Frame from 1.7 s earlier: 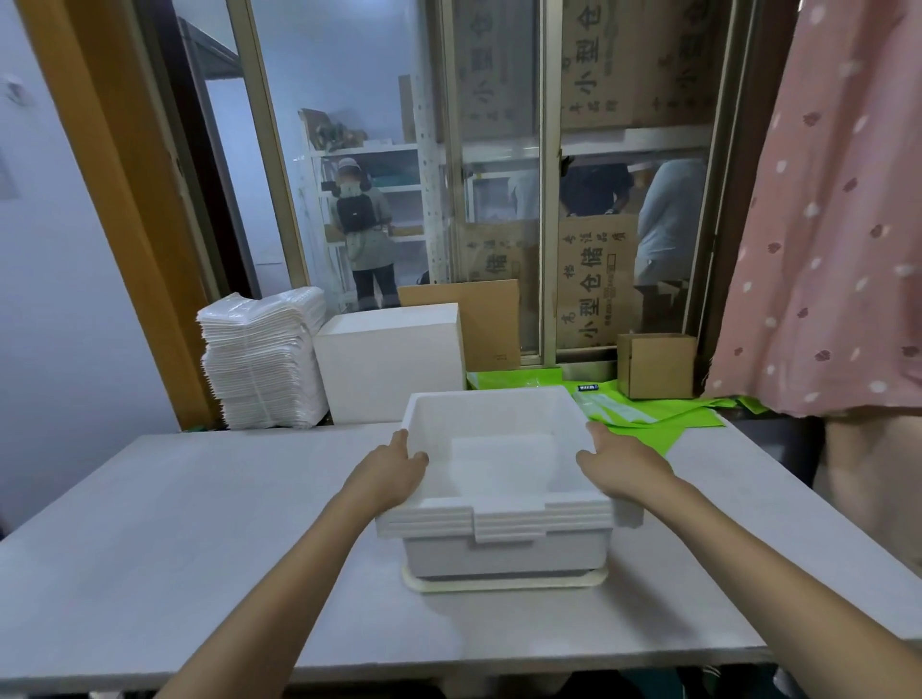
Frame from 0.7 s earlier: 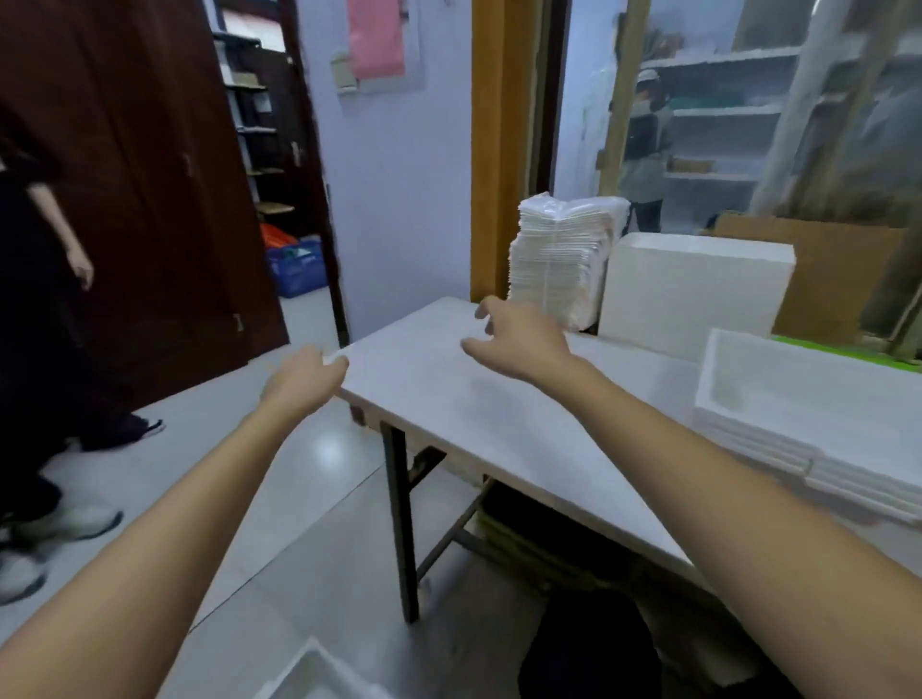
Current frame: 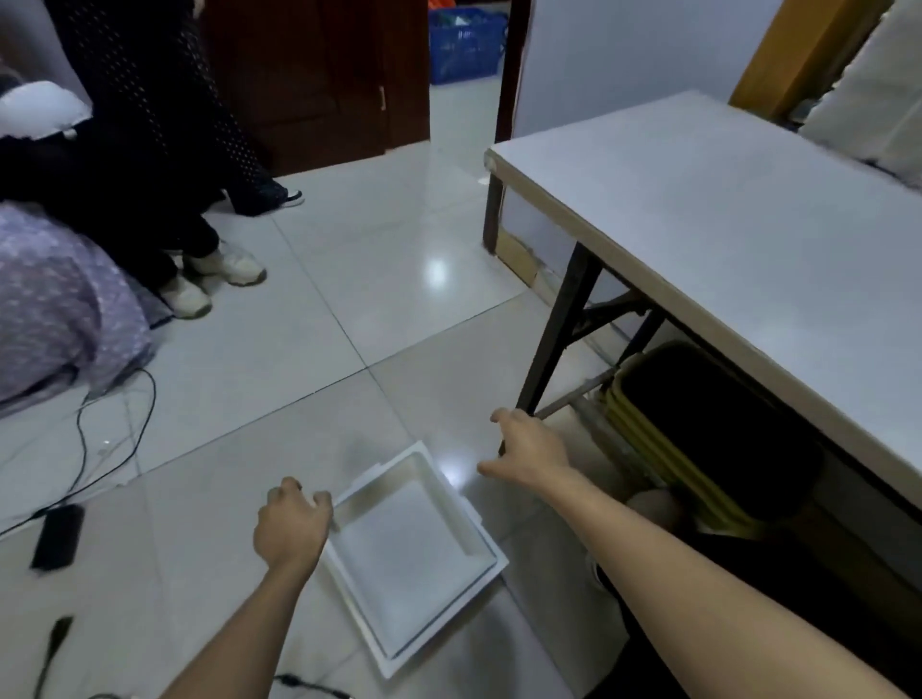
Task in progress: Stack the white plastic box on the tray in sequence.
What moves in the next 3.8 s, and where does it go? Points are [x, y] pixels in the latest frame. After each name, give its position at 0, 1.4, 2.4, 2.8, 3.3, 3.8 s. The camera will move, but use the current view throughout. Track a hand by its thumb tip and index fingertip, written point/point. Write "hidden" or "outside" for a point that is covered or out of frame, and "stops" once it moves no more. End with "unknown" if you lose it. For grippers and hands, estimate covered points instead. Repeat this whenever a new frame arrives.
white square plastic box: [409, 555] [403, 518] [403, 356] [568, 99] hidden hidden
left hand: [318, 494]/[298, 495] [361, 596]/[349, 584] [273, 360]/[264, 341] [239, 116]/[254, 103] outside outside
right hand: [476, 465]/[492, 416] [463, 533]/[464, 506] [472, 358]/[471, 330] [587, 181]/[593, 125] outside unknown

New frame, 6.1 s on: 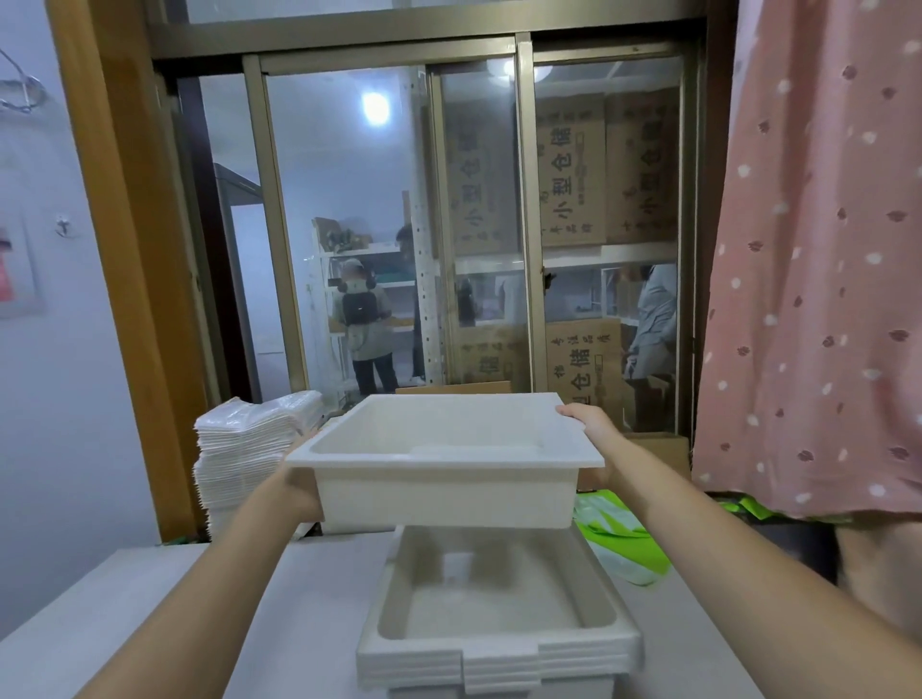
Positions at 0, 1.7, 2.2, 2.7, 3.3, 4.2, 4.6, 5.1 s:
white square plastic box: [448, 457] [481, 470] [487, 514] [482, 545] [491, 558] [492, 581] stops
right hand: [561, 414]/[549, 433] [562, 402]/[552, 417] [565, 455]/[559, 458] [553, 491]/[561, 491] [578, 514]/[588, 508] [574, 526]/[567, 528] [577, 524]/[577, 522] [572, 548]/[586, 537]

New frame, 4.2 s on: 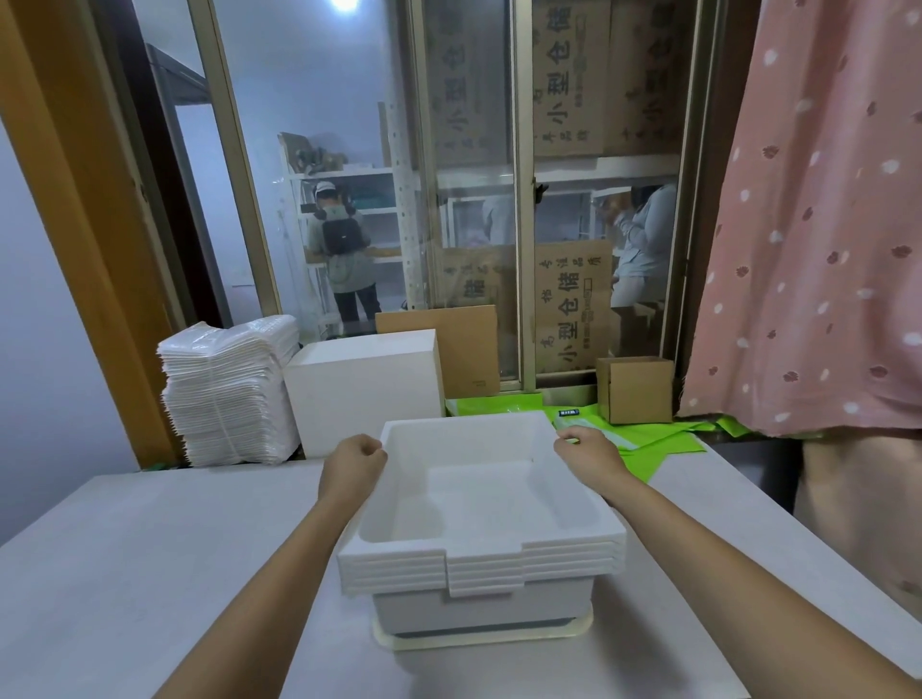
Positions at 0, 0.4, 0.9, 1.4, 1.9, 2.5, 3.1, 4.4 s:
left hand: [376, 454]/[385, 453] [381, 450]/[385, 461] [394, 480]/[378, 458] [401, 449]/[383, 426] [403, 449]/[388, 427] [383, 492]/[376, 473] [289, 464]/[280, 463] outside
right hand: [559, 444]/[552, 447] [563, 442]/[562, 441] [558, 464]/[572, 454] [529, 438]/[546, 410] [520, 447]/[539, 416] [559, 476]/[569, 454] [478, 454]/[497, 424] outside

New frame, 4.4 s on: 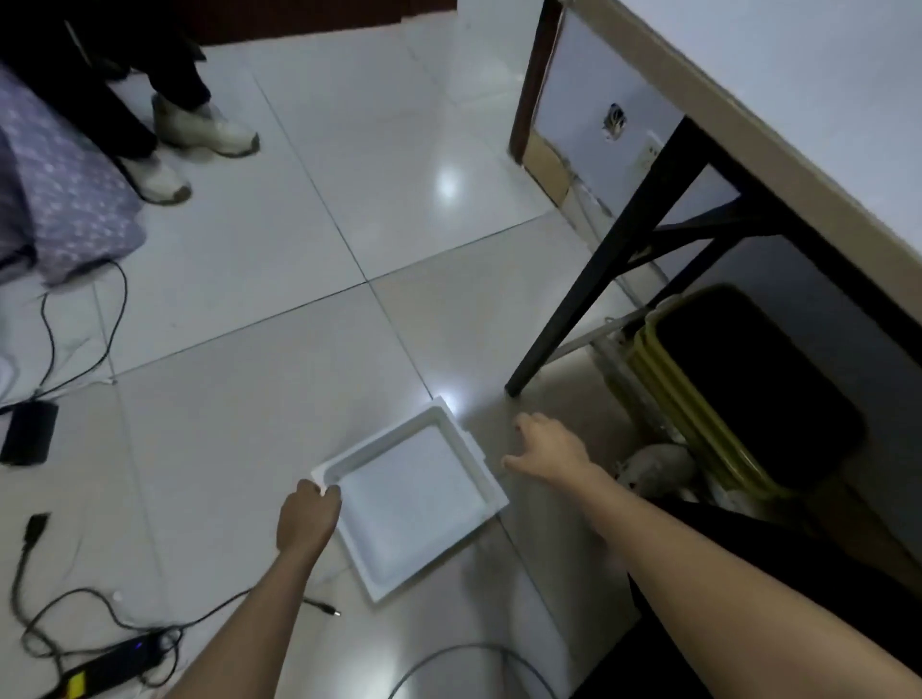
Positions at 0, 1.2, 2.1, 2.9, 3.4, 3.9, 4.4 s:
white square plastic box: [411, 497] [409, 486] [402, 398] outside hidden hidden hidden
left hand: [332, 488]/[322, 498] [354, 561]/[349, 548] [314, 421]/[306, 436] outside unknown
right hand: [500, 456]/[517, 428] [489, 501]/[492, 485] [513, 408]/[502, 380] [810, 37]/outside unknown

